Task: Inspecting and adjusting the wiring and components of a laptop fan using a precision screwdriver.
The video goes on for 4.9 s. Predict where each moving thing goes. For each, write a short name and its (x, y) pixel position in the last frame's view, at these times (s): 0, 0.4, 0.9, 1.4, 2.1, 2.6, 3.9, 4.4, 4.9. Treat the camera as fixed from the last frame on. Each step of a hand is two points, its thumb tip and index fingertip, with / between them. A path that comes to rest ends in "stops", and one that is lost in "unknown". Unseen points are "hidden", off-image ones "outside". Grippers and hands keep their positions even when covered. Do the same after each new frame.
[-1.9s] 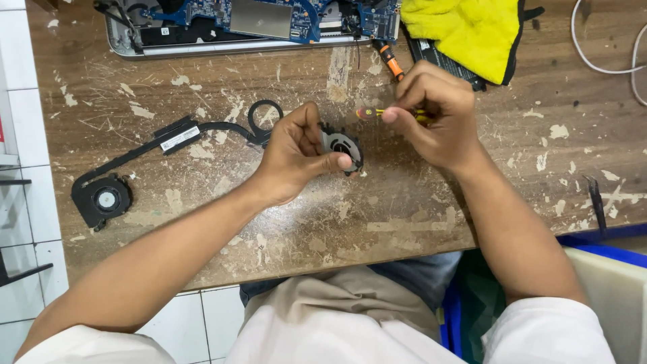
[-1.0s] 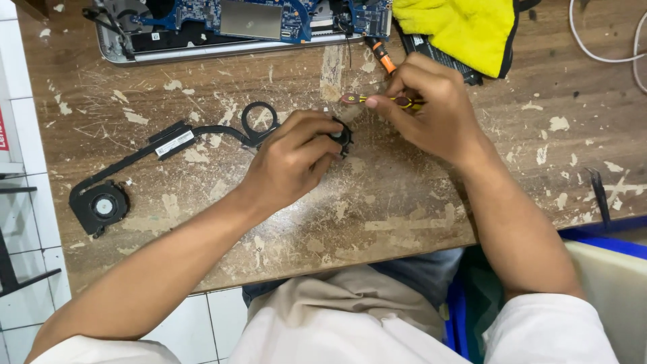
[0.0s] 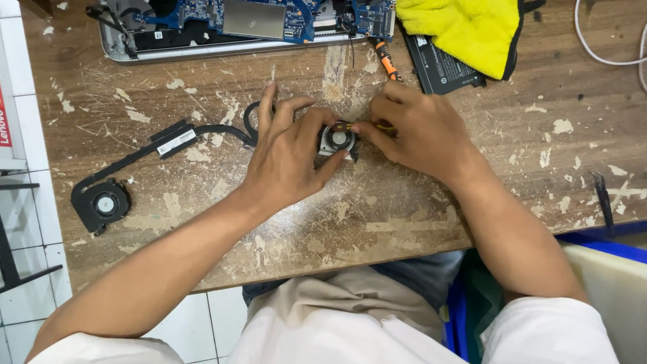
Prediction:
yellow and red toothbrush: (380, 127) (377, 130) (388, 137) (387, 137) (382, 139) (382, 133) (374, 129) (369, 138) (367, 129)
left hand: (348, 153)/(332, 122) (347, 155)/(331, 126) (346, 153)/(329, 131) (347, 152)/(331, 133) (347, 156)/(331, 134) (346, 151)/(330, 134) (334, 153)/(326, 114) stops
right hand: (354, 131)/(379, 125) (347, 135)/(371, 129) (362, 143)/(384, 136) (363, 145)/(385, 139) (357, 147)/(380, 143) (356, 138)/(376, 136) (358, 133)/(357, 126) (351, 142)/(352, 137) (347, 133)/(352, 129)

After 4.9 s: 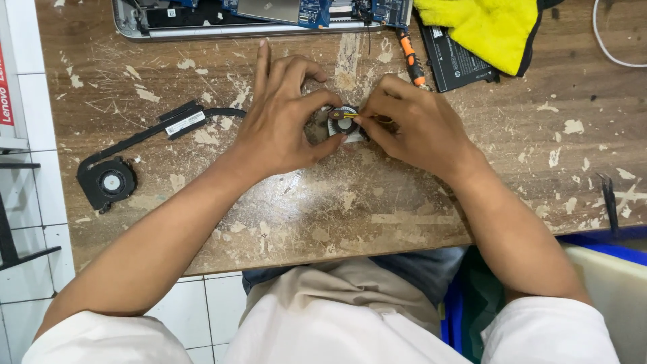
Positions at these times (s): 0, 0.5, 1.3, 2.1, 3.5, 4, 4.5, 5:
yellow and red toothbrush: (378, 118) (394, 121) (376, 122) (394, 117) (394, 139) (403, 151) (391, 112) (374, 91)
right hand: (358, 122)/(363, 118) (381, 125)/(386, 126) (355, 126)/(361, 122) (378, 117)/(383, 119) (371, 129)/(382, 140) (373, 135)/(388, 145) (371, 121)/(377, 120) (358, 115)/(367, 109)

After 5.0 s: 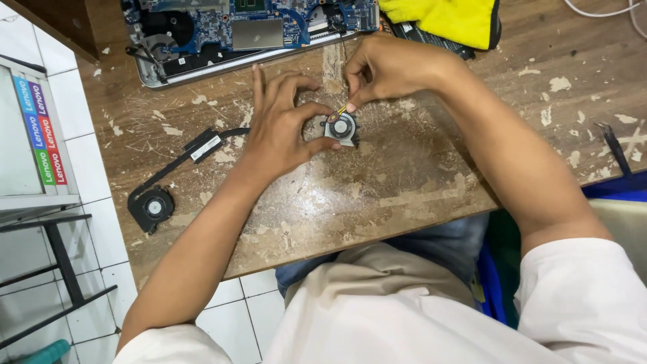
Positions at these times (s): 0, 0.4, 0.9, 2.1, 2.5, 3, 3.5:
yellow and red toothbrush: (361, 89) (350, 97) (359, 94) (378, 107) (369, 114) (379, 99) (373, 108)
left hand: (340, 149)/(332, 114) (337, 149)/(331, 116) (337, 151)/(331, 117) (337, 150)/(329, 116) (335, 152)/(330, 115) (336, 145)/(334, 113) (323, 133)/(341, 113)
right hand: (351, 113)/(358, 106) (344, 124)/(349, 114) (346, 118)/(357, 109) (372, 128)/(379, 121) (363, 138)/(367, 131) (373, 125)/(369, 118) (364, 131)/(365, 126)

